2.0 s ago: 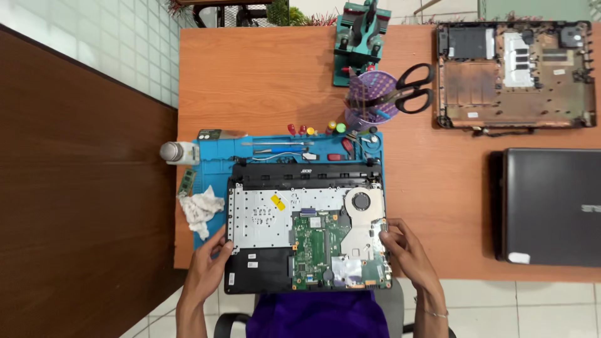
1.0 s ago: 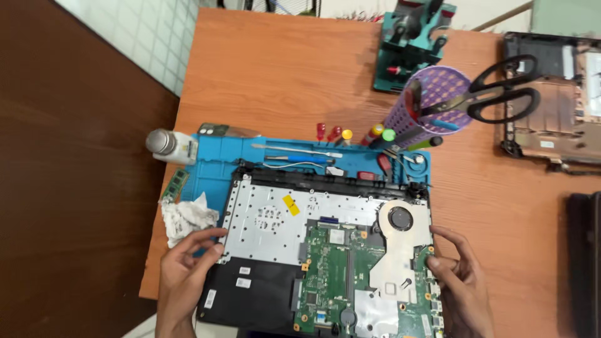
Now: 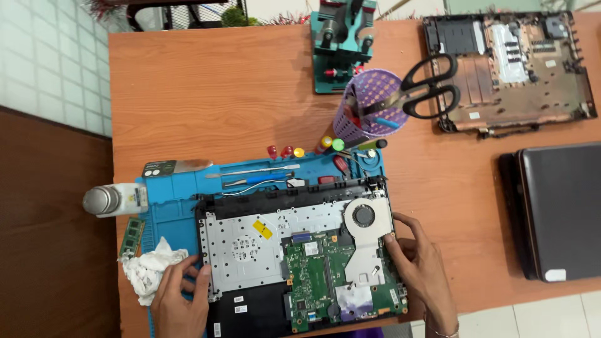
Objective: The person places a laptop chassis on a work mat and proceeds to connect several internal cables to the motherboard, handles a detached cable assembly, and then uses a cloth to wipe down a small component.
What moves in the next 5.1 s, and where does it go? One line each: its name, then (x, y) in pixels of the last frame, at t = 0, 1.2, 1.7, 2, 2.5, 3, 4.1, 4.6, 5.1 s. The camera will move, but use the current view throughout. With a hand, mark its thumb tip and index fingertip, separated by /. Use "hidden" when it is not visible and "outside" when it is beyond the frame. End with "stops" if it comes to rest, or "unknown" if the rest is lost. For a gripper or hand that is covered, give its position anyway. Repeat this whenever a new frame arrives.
left hand: (206, 269)/(193, 259) (202, 262)/(192, 257) (220, 220)/(208, 183) (219, 216)/(212, 191) (220, 213)/(211, 189) (209, 211)/(205, 190) (209, 210)/(206, 190) (207, 191)/(209, 185) (260, 310)/(248, 259)
right hand: (387, 239)/(392, 216) (393, 239)/(397, 221) (385, 197)/(384, 168) (382, 193)/(379, 174) (381, 192)/(379, 172) (380, 191)/(378, 172) (380, 191)/(377, 170) (380, 189)/(377, 169) (398, 222)/(400, 187)

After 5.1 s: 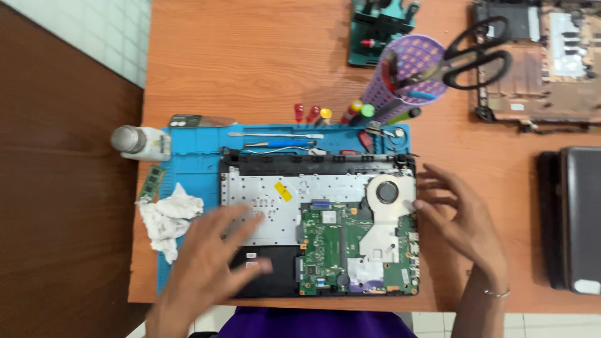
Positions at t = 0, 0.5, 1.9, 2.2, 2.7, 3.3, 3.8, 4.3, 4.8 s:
open laptop chassis with green motherboard: (319, 227) (318, 229) (325, 233) (323, 234) (324, 236) (323, 229) (325, 223) (325, 214) (321, 221)
left hand: (266, 269)/(260, 217) (286, 305)/(284, 277) (313, 313)/(305, 299) (313, 318)/(305, 304) (304, 307)/(297, 298) (300, 308)/(288, 292) (300, 292)/(283, 279) (299, 284)/(290, 261) (298, 296)/(285, 271)
right hand: (416, 203)/(423, 167) (421, 259)/(424, 227) (432, 245)/(429, 220) (436, 241)/(427, 219) (430, 182)/(429, 151) (424, 170)/(423, 154) (422, 170)/(419, 157) (420, 174)/(415, 160) (419, 171)/(414, 161)

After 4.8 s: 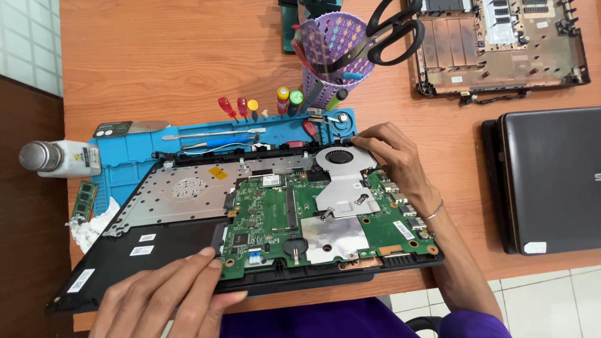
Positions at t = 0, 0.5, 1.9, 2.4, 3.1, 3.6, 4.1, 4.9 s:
open laptop chassis with green motherboard: (260, 209) (261, 216) (263, 227) stops
left hand: (236, 290)/(216, 265) (244, 298)/(222, 274) (260, 314)/(240, 296) (266, 307)/(253, 294) (265, 306)/(255, 294) (267, 299)/(256, 294) (268, 299)/(256, 296) (267, 304)/(258, 293)
right hand: (362, 148)/(355, 138) (357, 154)/(355, 145) (356, 128)/(375, 154) (360, 132)/(371, 161) (364, 137)/(372, 158) (362, 137)/(372, 162) (360, 139)/(378, 166) (368, 136)/(366, 145)

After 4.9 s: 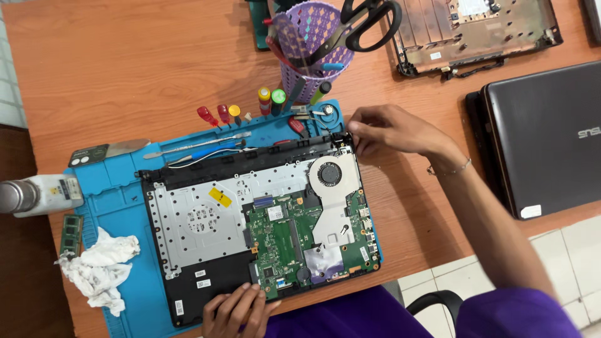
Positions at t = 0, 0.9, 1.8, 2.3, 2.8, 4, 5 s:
open laptop chassis with green motherboard: (262, 230) (273, 216) (276, 219) (278, 216) (281, 217) (278, 219) (283, 217)
left hand: (274, 307)/(264, 297) (357, 132)/(351, 125) (356, 126)/(350, 123) (346, 129)/(350, 120) (349, 132)/(349, 119) (339, 147)/(352, 133) (340, 165)/(353, 144)
right hand: (352, 128)/(350, 137) (358, 142)/(355, 137) (356, 144)/(354, 137) (358, 142)/(356, 135) (355, 138)/(353, 117) (354, 136)/(362, 135) (368, 141)/(364, 132)

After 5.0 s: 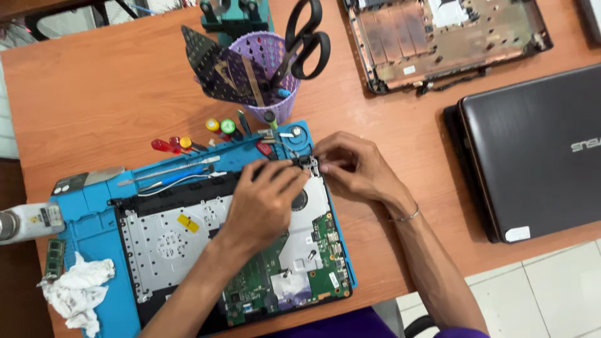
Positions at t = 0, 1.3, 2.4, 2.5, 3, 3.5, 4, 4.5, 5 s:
open laptop chassis with green motherboard: (233, 251) (226, 246) (226, 250) (225, 250) (226, 252) (224, 259) (214, 262) (213, 256) (211, 257)
left hand: (291, 195)/(303, 173) (300, 168)/(296, 153) (295, 163)/(298, 149) (286, 166)/(292, 149) (274, 297)/(268, 257) (108, 268)/(83, 245) (107, 231)/(98, 204) (104, 224)/(95, 205) (108, 221)/(99, 207)
right hand: (324, 168)/(319, 159) (316, 169)/(314, 163) (311, 170)/(311, 164) (312, 172)/(311, 163) (314, 176)/(312, 159) (305, 174)/(306, 161) (152, 229)/(146, 205) (117, 224)/(111, 205) (116, 221)/(109, 207)

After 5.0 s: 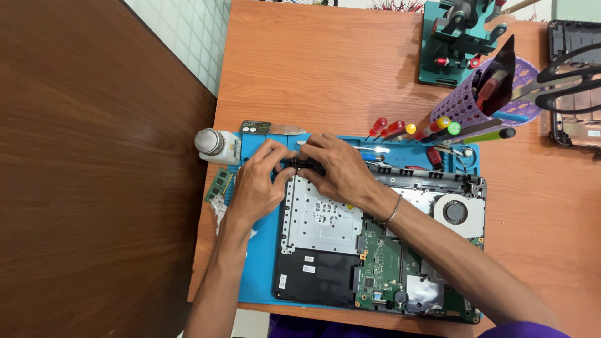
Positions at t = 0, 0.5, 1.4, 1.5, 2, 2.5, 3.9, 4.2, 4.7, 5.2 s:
left hand: (294, 172)/(294, 157) (294, 170)/(295, 154) (294, 169)/(290, 161) (294, 168)/(290, 161) (289, 164)/(290, 155) (298, 154)/(287, 159) (292, 155)/(282, 160) (292, 158)/(282, 162) (292, 157)/(284, 159) (286, 158)/(281, 160)
right hand: (302, 175)/(305, 160) (305, 170)/(306, 158) (317, 173)/(307, 164) (321, 174)/(307, 163) (310, 179)/(304, 166) (313, 177)/(308, 165) (326, 184)/(304, 167) (324, 183)/(304, 168) (320, 184)/(307, 168) (323, 188)/(303, 164)

